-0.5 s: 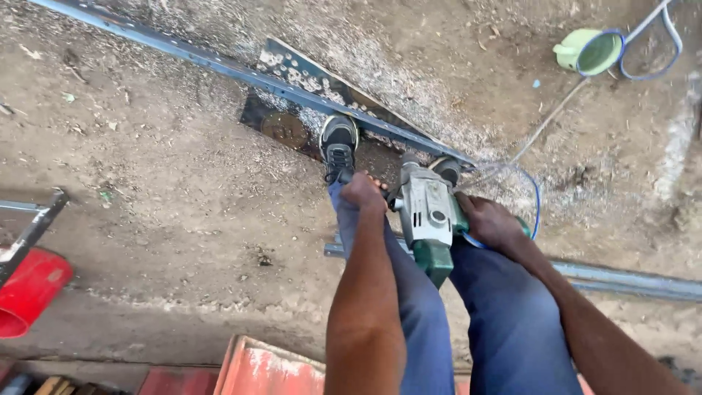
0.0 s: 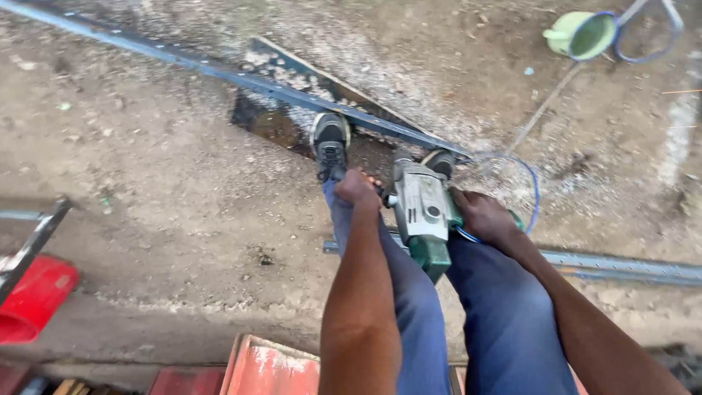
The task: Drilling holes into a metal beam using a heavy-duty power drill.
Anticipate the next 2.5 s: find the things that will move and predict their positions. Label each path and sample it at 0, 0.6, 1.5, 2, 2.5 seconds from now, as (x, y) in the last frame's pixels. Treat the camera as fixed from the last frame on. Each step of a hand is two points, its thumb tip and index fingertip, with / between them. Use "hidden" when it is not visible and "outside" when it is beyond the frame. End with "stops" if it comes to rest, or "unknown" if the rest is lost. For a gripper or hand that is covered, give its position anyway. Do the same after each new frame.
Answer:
left hand: (355, 179)/(365, 177) (356, 177)/(364, 177) (353, 173)/(359, 174) (354, 172)/(358, 173) (370, 172)/(374, 177)

